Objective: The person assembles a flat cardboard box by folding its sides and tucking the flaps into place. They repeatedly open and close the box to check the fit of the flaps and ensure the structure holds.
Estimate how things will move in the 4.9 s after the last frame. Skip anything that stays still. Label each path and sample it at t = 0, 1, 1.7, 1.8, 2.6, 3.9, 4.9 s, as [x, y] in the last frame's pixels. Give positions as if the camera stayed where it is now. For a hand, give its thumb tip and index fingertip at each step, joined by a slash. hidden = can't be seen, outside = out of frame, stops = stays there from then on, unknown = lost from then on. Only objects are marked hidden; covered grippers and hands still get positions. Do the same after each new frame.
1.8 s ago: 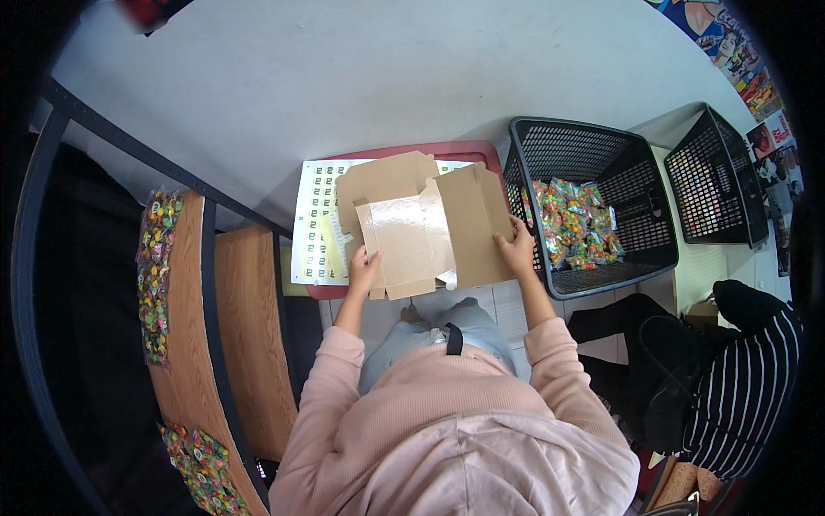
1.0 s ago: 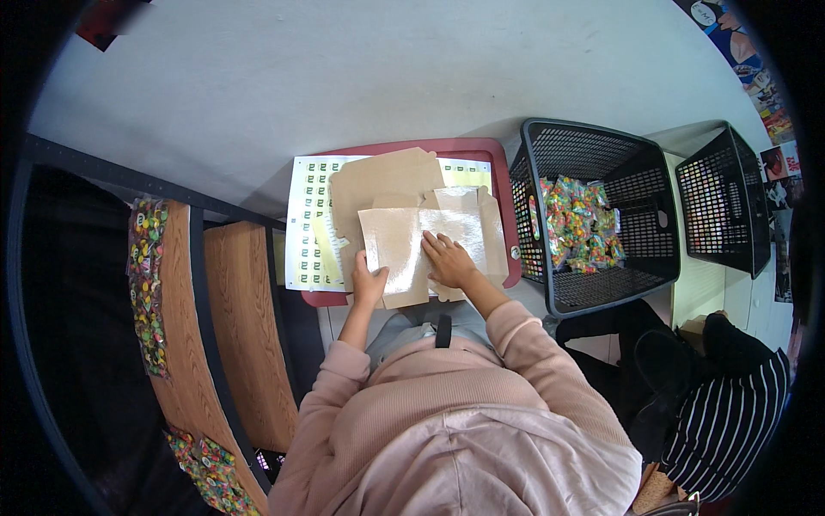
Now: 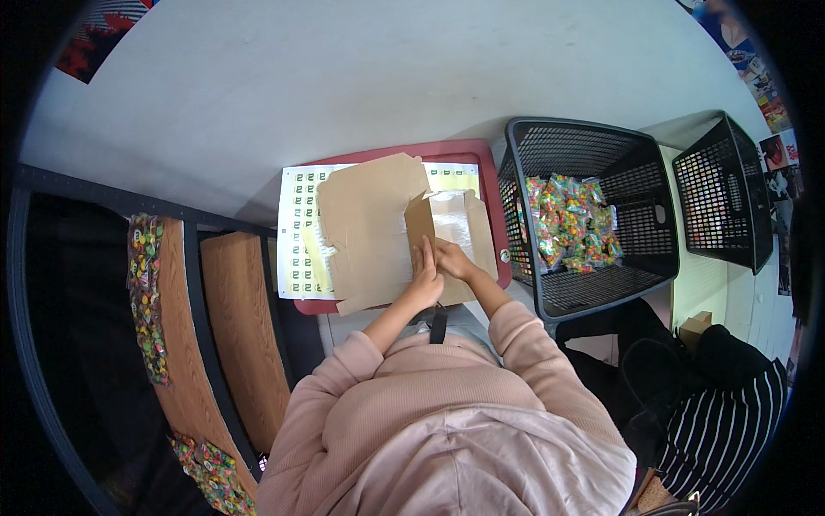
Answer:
brown cardboard box with glossy interior: [449, 241] [448, 247] [448, 248] [448, 249] [449, 248] [442, 243] [428, 248]
left hand: [437, 274]/[420, 237] [435, 293]/[424, 228] [437, 295]/[423, 238] [436, 297]/[422, 243] [418, 277]/[416, 239] [393, 243]/[391, 234] [378, 251]/[379, 245]
right hand: [429, 252]/[424, 242] [450, 235]/[465, 203] [433, 241]/[431, 214] [432, 241]/[431, 214] [433, 239]/[432, 211] [400, 257]/[400, 252] [377, 265]/[386, 234]

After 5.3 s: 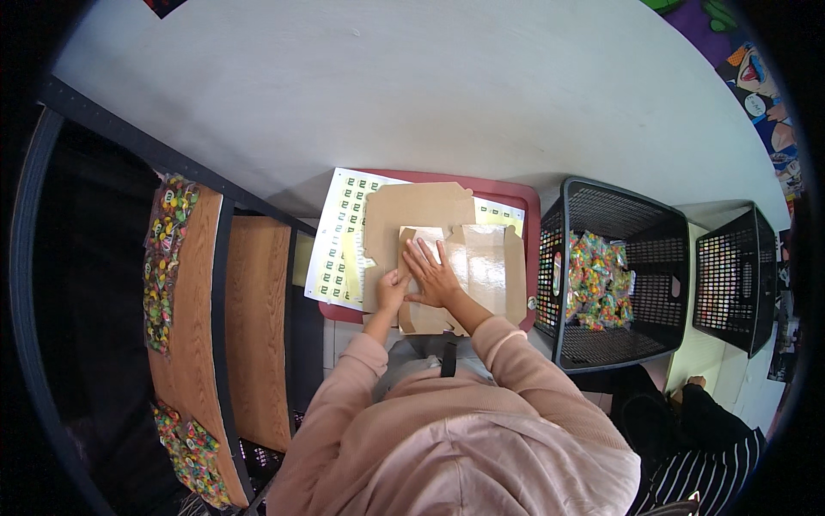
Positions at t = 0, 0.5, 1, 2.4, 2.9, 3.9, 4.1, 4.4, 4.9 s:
brown cardboard box with glossy interior: [462, 277] [460, 277] [460, 276] [460, 278] [460, 277] [456, 279] [448, 282] [442, 278] [454, 245]
left hand: [410, 275]/[407, 267] [417, 317]/[402, 285] [423, 341]/[407, 301] [419, 334]/[406, 300] [420, 337]/[407, 303] [394, 294]/[393, 286] [389, 295]/[392, 286] [390, 306]/[392, 291] [426, 330]/[428, 313]
right hand: [407, 297]/[406, 253] [409, 299]/[403, 253] [403, 285]/[404, 251] [409, 290]/[400, 264] [407, 282]/[405, 252] [508, 327]/[518, 323] [494, 332]/[494, 339] [485, 325]/[486, 328] [487, 290]/[498, 272]

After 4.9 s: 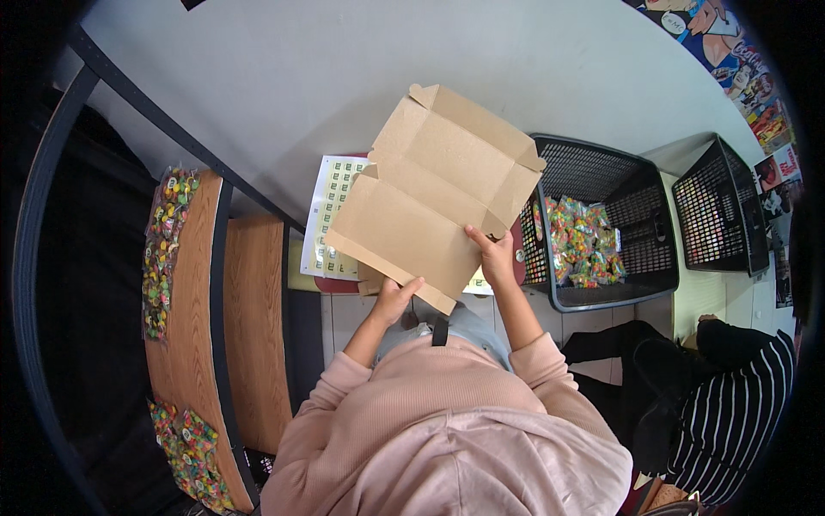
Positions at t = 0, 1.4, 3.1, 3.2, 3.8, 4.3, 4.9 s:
brown cardboard box with glossy interior: [436, 193] [441, 214] [443, 164] [445, 163] [465, 153] stops
left hand: [421, 281]/[421, 267] [381, 236]/[407, 205] [352, 193]/[363, 179] [352, 193]/[362, 181] [359, 206]/[362, 199] [373, 210]/[384, 197] [374, 191]/[387, 191]
right hand: [471, 227]/[480, 214] [477, 229]/[517, 187] [534, 181]/[533, 173] [533, 181]/[535, 172] [542, 183]/[549, 174] [536, 168]/[543, 157] [536, 171]/[542, 159]

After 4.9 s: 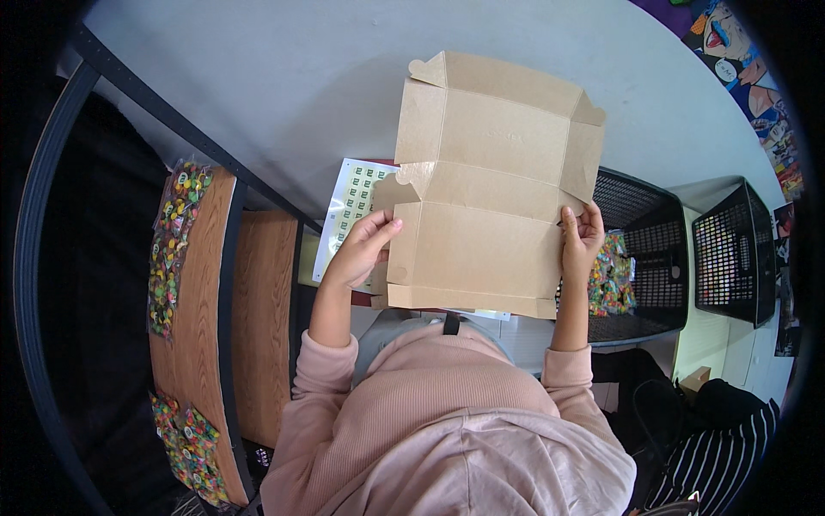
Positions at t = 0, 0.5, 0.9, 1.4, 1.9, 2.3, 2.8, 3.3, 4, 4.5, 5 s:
brown cardboard box with glossy interior: [494, 190] [490, 192] [475, 188] [414, 166] [402, 169] [402, 168] [414, 180] [421, 174] [435, 174] [475, 199] [474, 191]
left hand: [396, 220]/[410, 219] [403, 225]/[413, 225] [404, 237]/[409, 214] [366, 228]/[356, 205] [374, 245]/[352, 214] [370, 242]/[350, 215] [381, 248]/[361, 222] [384, 242]/[364, 217] [421, 250]/[401, 228] [353, 249]/[376, 218] [395, 223]/[400, 205]
right hand: [566, 210]/[574, 197] [557, 210]/[563, 199] [552, 200]/[561, 184] [524, 226]/[517, 225] [515, 226]/[503, 235] [515, 223]/[502, 228] [507, 248]/[497, 244] [520, 239]/[507, 246] [490, 244]/[498, 222] [559, 219]/[558, 200] [588, 191]/[600, 169]

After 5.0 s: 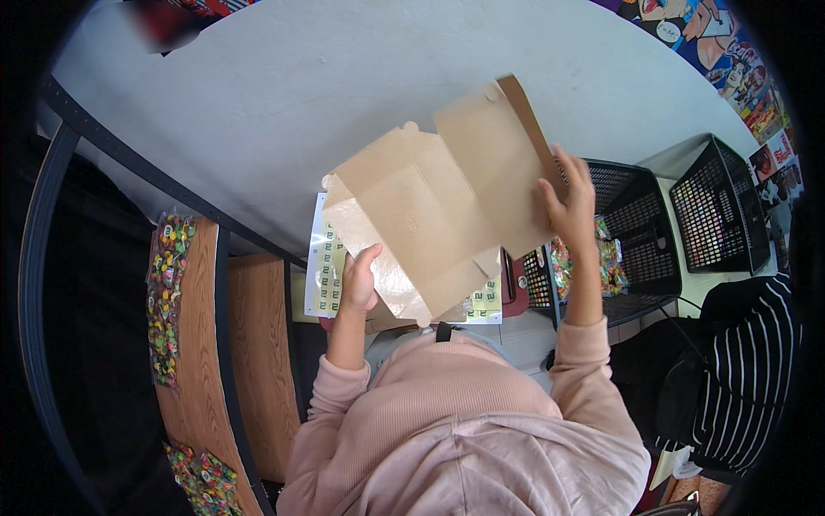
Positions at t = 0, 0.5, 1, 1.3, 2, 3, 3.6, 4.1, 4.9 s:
brown cardboard box with glossy interior: [445, 203] [431, 183] [428, 196] [430, 197] [432, 208] [418, 227] [420, 224] [426, 233] [411, 236]
left hand: [375, 245]/[378, 228] [393, 253]/[386, 239] [373, 263]/[369, 238] [366, 257]/[369, 245] [371, 256]/[375, 234] [387, 266]/[378, 257] [426, 240]/[422, 230] [436, 254]/[432, 230] [453, 262]/[449, 233]
right hand: [554, 183]/[563, 159] [484, 251]/[485, 231] [516, 225]/[518, 212] [520, 221]/[513, 223] [515, 225]/[508, 223] [482, 284]/[486, 234] [473, 270]/[461, 248] [467, 279]/[466, 258] [477, 268]/[483, 245]

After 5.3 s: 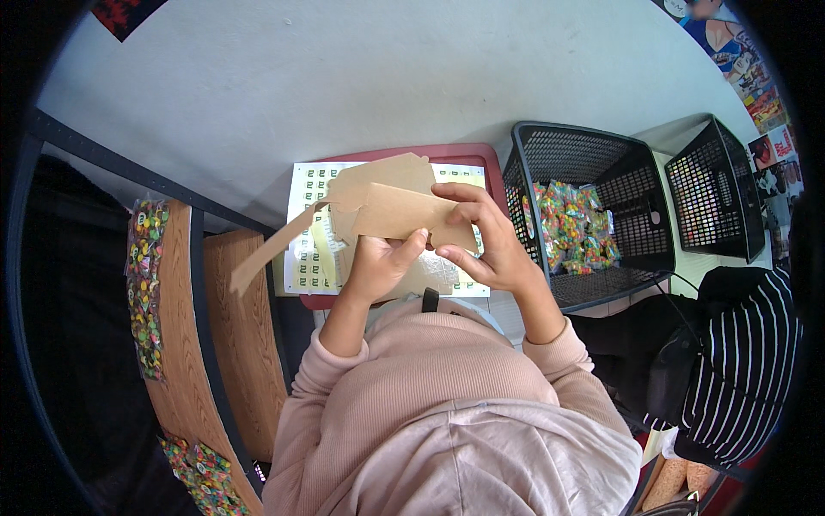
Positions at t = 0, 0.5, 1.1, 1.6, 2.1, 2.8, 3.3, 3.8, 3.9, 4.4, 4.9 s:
brown cardboard box with glossy interior: [380, 210] [373, 204] [377, 207] [387, 209] [385, 197] [384, 204] [386, 197] [383, 197] [383, 198] [403, 206] [423, 226]
left hand: [422, 233]/[419, 206] [412, 217]/[405, 191] [415, 229]/[405, 205] [426, 230]/[419, 207] [411, 212]/[390, 181] [433, 234]/[411, 195] [432, 238]/[416, 206] [427, 242]/[417, 218] [427, 242]/[418, 218] [423, 232]/[417, 209] [435, 261]/[420, 224]
right hand: [441, 249]/[450, 217] [434, 229]/[442, 192] [436, 223]/[444, 202] [443, 219]/[452, 206] [446, 246]/[452, 210] [448, 229]/[461, 210] [445, 235]/[465, 223] [440, 241]/[461, 233] [440, 242]/[460, 235] [442, 254]/[464, 236] [460, 291]/[480, 299]

